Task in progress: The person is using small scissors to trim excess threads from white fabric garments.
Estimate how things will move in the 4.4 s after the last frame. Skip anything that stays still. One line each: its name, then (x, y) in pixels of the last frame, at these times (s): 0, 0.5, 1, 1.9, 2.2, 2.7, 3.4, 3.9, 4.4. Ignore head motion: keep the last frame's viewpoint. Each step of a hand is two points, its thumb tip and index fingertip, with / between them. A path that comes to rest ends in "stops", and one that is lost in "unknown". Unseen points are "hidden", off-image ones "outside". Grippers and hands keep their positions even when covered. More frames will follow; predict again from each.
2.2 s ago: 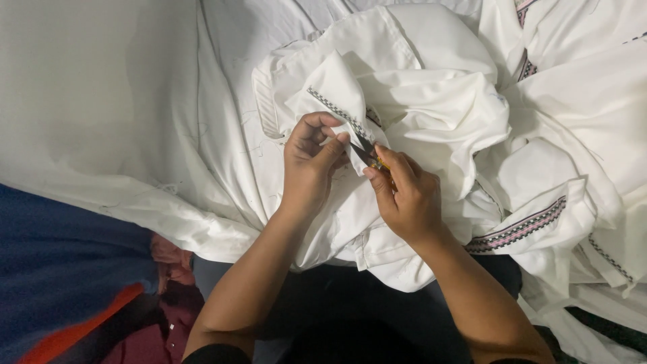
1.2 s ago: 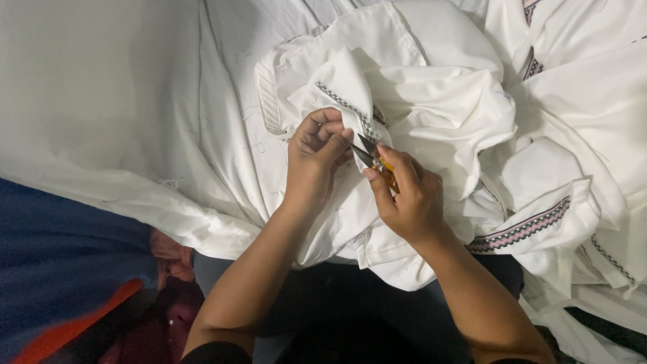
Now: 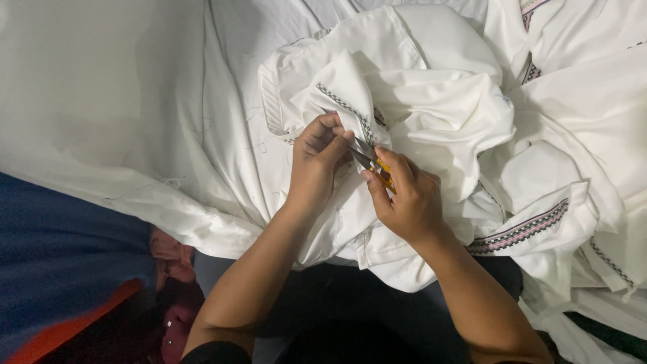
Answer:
yellow-handled thread snips: (374, 162) (375, 162) (374, 163) (399, 152) (398, 169) (429, 157) (413, 166) (403, 167) (432, 156)
left hand: (350, 134)/(350, 126) (349, 135)/(350, 127) (348, 133)/(350, 129) (351, 129)/(352, 122) (368, 141)/(364, 133) (373, 141)/(365, 129) (371, 143)/(355, 128) (375, 143)/(381, 135) (357, 141)/(355, 119)
right hand: (364, 170)/(376, 150) (365, 170)/(376, 150) (363, 171)/(375, 150) (389, 160)/(394, 147) (386, 155)/(393, 149) (415, 148)/(413, 151) (396, 153)/(400, 148) (395, 154)/(393, 154) (411, 155)/(409, 166)

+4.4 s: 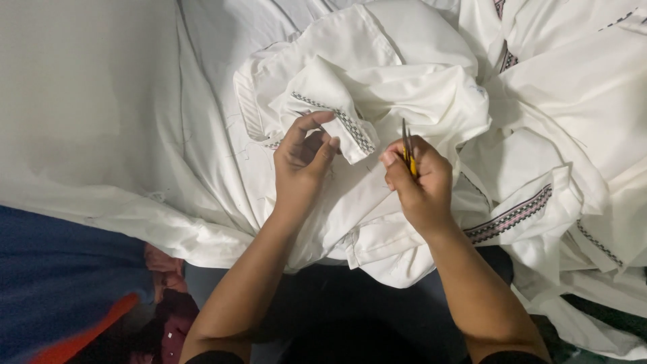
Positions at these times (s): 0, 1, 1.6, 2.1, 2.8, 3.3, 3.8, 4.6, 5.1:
yellow-handled thread snips: (408, 154) (401, 163) (423, 159) (402, 160) (392, 169) (402, 140) (435, 149) (407, 143) (376, 178)
left hand: (335, 143)/(331, 121) (342, 149)/(333, 132) (334, 145)/(323, 123) (340, 154)/(318, 107) (351, 146)/(345, 129) (364, 164)/(363, 163) (354, 161)/(356, 157) (353, 153)/(358, 134) (337, 138)/(335, 137)
right hand: (388, 155)/(386, 166) (378, 157)/(381, 157) (393, 159)/(394, 171) (383, 150)/(381, 155) (363, 161)/(373, 146) (377, 136)/(380, 129) (404, 144)/(400, 147) (416, 133)/(388, 137) (382, 165)/(358, 179)

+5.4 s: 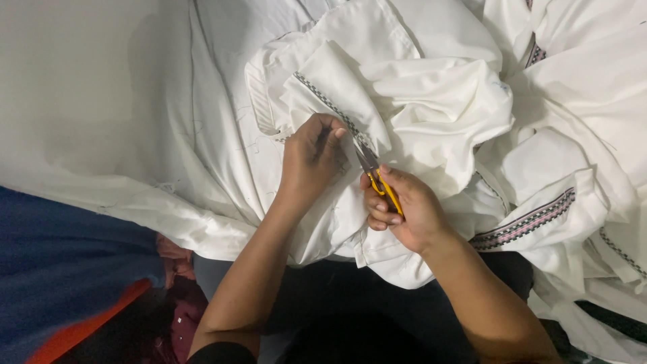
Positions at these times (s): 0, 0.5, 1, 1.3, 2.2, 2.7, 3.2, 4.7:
yellow-handled thread snips: (377, 176) (385, 174) (376, 176) (377, 177) (386, 167) (379, 167) (382, 158) (378, 164)
left hand: (346, 133)/(344, 136) (353, 141)/(346, 141) (358, 138)/(350, 143) (360, 140)/(351, 146) (346, 140)/(335, 128) (347, 138)/(335, 124) (350, 137)/(339, 128) (352, 139)/(337, 138)
right hand: (384, 165)/(361, 182) (391, 159)/(369, 175) (380, 164)/(363, 183) (379, 162)/(364, 178) (381, 173)/(387, 164) (375, 175)/(384, 166) (377, 168)/(385, 167) (364, 168)/(377, 166)

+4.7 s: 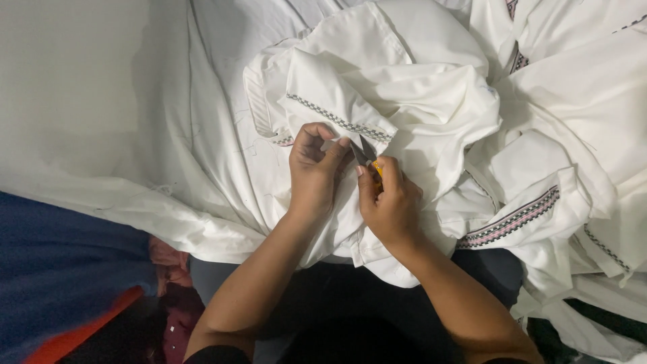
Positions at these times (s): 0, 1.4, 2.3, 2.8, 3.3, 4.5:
yellow-handled thread snips: (371, 163) (374, 160) (370, 163) (370, 162) (375, 158) (397, 158)
left hand: (345, 139)/(331, 138) (347, 142)/(336, 140) (347, 143)/(341, 145) (348, 141)/(341, 141) (346, 144)/(333, 135) (343, 149)/(348, 129)
right hand: (357, 167)/(370, 165) (363, 164)/(373, 164) (358, 166)/(369, 165) (360, 166)/(370, 166) (375, 165)/(372, 169) (383, 153)/(384, 170)

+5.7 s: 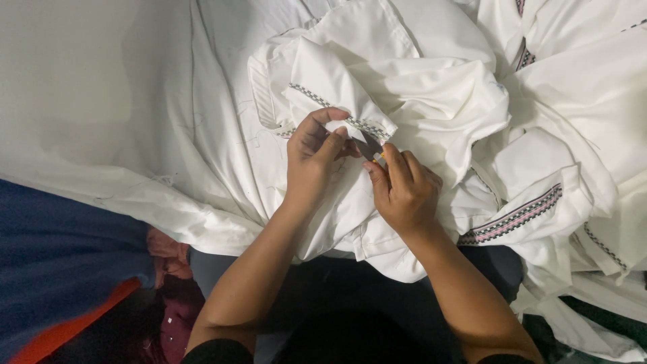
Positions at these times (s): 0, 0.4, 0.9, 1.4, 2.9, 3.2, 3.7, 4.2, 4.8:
yellow-handled thread snips: (374, 154) (373, 154) (379, 156) (377, 156) (378, 154) (381, 155) (396, 160) (395, 159) (380, 166)
left hand: (343, 131)/(347, 117) (347, 131)/(348, 116) (348, 134)/(352, 118) (350, 134)/(356, 121) (347, 132)/(354, 120) (361, 137)/(348, 117) (363, 132)/(360, 130) (351, 128)/(351, 134) (350, 126)/(349, 132)
right hand: (365, 163)/(384, 145) (364, 161)/(383, 145) (367, 162)/(384, 148) (365, 161)/(381, 149) (367, 162)/(381, 151) (373, 161)/(383, 151) (380, 154)/(385, 164) (381, 153)/(387, 165) (368, 173)/(380, 156)

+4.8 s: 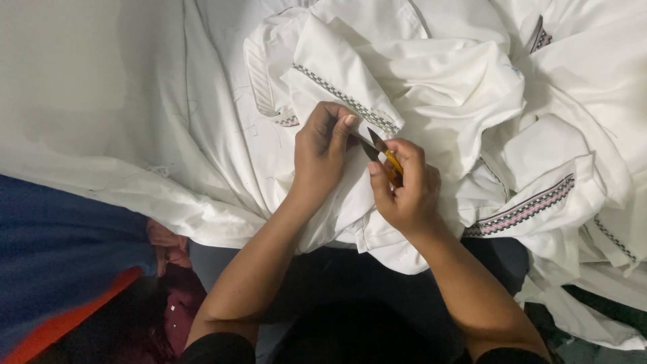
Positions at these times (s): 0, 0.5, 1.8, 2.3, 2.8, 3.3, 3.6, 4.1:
yellow-handled thread snips: (384, 157) (384, 151) (379, 146) (381, 141) (395, 140) stops
left hand: (353, 114)/(352, 121) (352, 113)/(352, 121) (353, 116)/(353, 123) (350, 114)/(350, 121) (343, 111)/(348, 123) (361, 124)/(353, 107) stops
right hand: (371, 164)/(385, 146) (369, 153)/(389, 136) (371, 150)/(389, 138) (374, 148)/(391, 136) (386, 144)/(402, 136) (385, 145)/(399, 140) stops

